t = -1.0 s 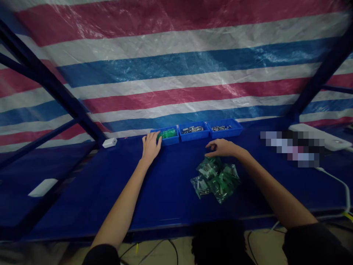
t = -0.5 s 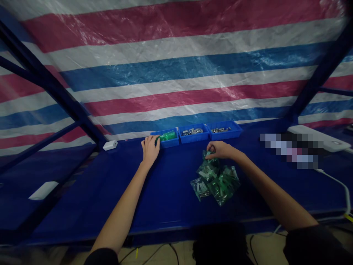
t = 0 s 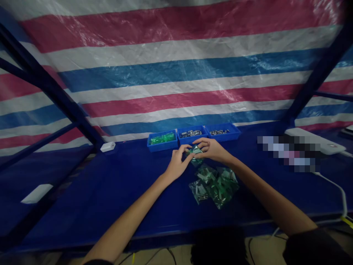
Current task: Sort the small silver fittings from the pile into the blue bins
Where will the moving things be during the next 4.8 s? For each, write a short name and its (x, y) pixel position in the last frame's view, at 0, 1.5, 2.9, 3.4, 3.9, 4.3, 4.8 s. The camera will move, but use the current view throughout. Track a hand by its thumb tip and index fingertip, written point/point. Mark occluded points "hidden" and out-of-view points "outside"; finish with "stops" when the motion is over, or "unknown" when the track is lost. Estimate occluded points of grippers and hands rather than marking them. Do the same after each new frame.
small clear green bag of fittings: (195, 154) (153, 140) hidden hidden hidden hidden hidden
small clear green bag of fittings: (206, 174) (206, 174) (196, 160) (189, 153) (163, 140) (165, 138) hidden
left hand: (192, 153)/(191, 147) (154, 139)/(154, 137) (170, 142)/(168, 141) (187, 150)/(186, 151) (168, 139)/(168, 140) (167, 139)/(168, 139) (170, 142)/(169, 142)
right hand: (195, 158)/(193, 145) (196, 146)/(193, 146) (197, 165)/(194, 155) (192, 157)/(191, 152) (192, 150)/(191, 143) (192, 155)/(189, 152) (207, 179)/(203, 168)

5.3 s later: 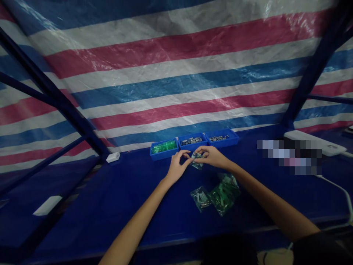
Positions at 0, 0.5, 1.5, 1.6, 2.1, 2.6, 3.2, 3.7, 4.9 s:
small clear green bag of fittings: (197, 160) (193, 155) (162, 137) (156, 133) (154, 143) hidden hidden hidden hidden
small clear green bag of fittings: (201, 199) (201, 199) (201, 199) (201, 199) (201, 199) (201, 199) (195, 172) (193, 157) (166, 147)
left hand: (191, 158)/(190, 154) (189, 156)/(187, 157) (162, 139)/(162, 141) (156, 136)/(156, 138) (155, 142)/(155, 142) (153, 144)/(154, 146) (193, 151)/(193, 148) (193, 155)/(191, 153) (167, 145)/(168, 144)
right hand: (195, 161)/(195, 155) (194, 157)/(192, 155) (192, 159)/(188, 153) (192, 159)/(188, 154) (193, 158)/(192, 158) (203, 197)/(190, 182) (197, 176)/(194, 166) (193, 158)/(194, 154) (195, 154)/(192, 153)

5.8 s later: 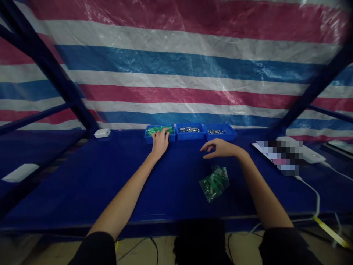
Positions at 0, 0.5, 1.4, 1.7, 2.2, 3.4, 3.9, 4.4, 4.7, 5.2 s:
small clear green bag of fittings: (220, 177) (220, 174) (196, 142) (195, 143) (167, 129) hidden hidden hidden hidden hidden
small clear green bag of fittings: hidden hidden (215, 183) (215, 183) (215, 183) (213, 184) (204, 171) (201, 166) (200, 166) (192, 145)
left hand: (168, 133)/(170, 130) (172, 136)/(169, 127) (192, 143)/(189, 146) (193, 146)/(191, 144) (167, 131)/(168, 130) (178, 140)/(179, 142) (191, 158)/(188, 149) (153, 133)/(153, 131) (150, 134)/(150, 134) (186, 144)/(186, 143)
right hand: (205, 159)/(201, 152) (218, 173)/(211, 165) (194, 144)/(192, 139) (197, 141)/(194, 142) (195, 142)/(192, 137) (214, 178)/(210, 174) (209, 180)/(201, 167) (205, 175)/(200, 163) (203, 172)/(199, 161) (192, 149)/(191, 142)

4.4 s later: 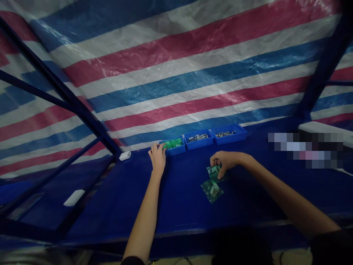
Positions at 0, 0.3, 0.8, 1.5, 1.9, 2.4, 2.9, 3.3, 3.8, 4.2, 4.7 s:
small clear green bag of fittings: (215, 172) (213, 172) (201, 153) (192, 149) (161, 144) (162, 147) hidden hidden hidden hidden hidden
left hand: (165, 148)/(165, 145) (163, 149)/(163, 149) (195, 152)/(195, 152) (189, 150)/(188, 150) (158, 144)/(158, 142) (161, 146)/(162, 144) (161, 146)/(162, 145) (162, 147)/(164, 145) (162, 146)/(163, 145) (166, 149)/(166, 148) (166, 148)/(169, 149)
right hand: (220, 180)/(214, 169) (218, 178)/(212, 167) (201, 156)/(200, 150) (201, 151)/(197, 147) (200, 151)/(197, 149) (198, 155)/(197, 157) (198, 163)/(197, 163) (202, 175)/(199, 171) (200, 173)/(198, 170) (211, 186)/(200, 174) (213, 192)/(202, 180)

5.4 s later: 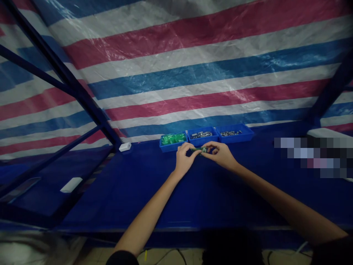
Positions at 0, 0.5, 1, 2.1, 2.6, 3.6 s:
small clear green bag of fittings: (201, 150) (196, 149) (167, 139) hidden hidden hidden
left hand: (201, 151)/(197, 152) (193, 146)/(190, 151) (166, 139)/(167, 138) (170, 142)/(172, 142) (172, 143)/(172, 142) (206, 150)/(208, 141)
right hand: (203, 153)/(202, 148) (202, 152)/(202, 143) (199, 157)/(197, 154) (199, 157)/(198, 163) (199, 162)/(197, 166) (228, 135)/(228, 132)

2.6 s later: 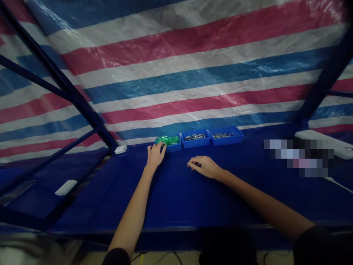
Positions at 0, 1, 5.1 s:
left hand: (166, 146)/(166, 145) (198, 153)/(201, 144) (224, 164)/(225, 159)
right hand: (190, 164)/(189, 168) (219, 138)/(219, 134) (196, 150)/(195, 141)

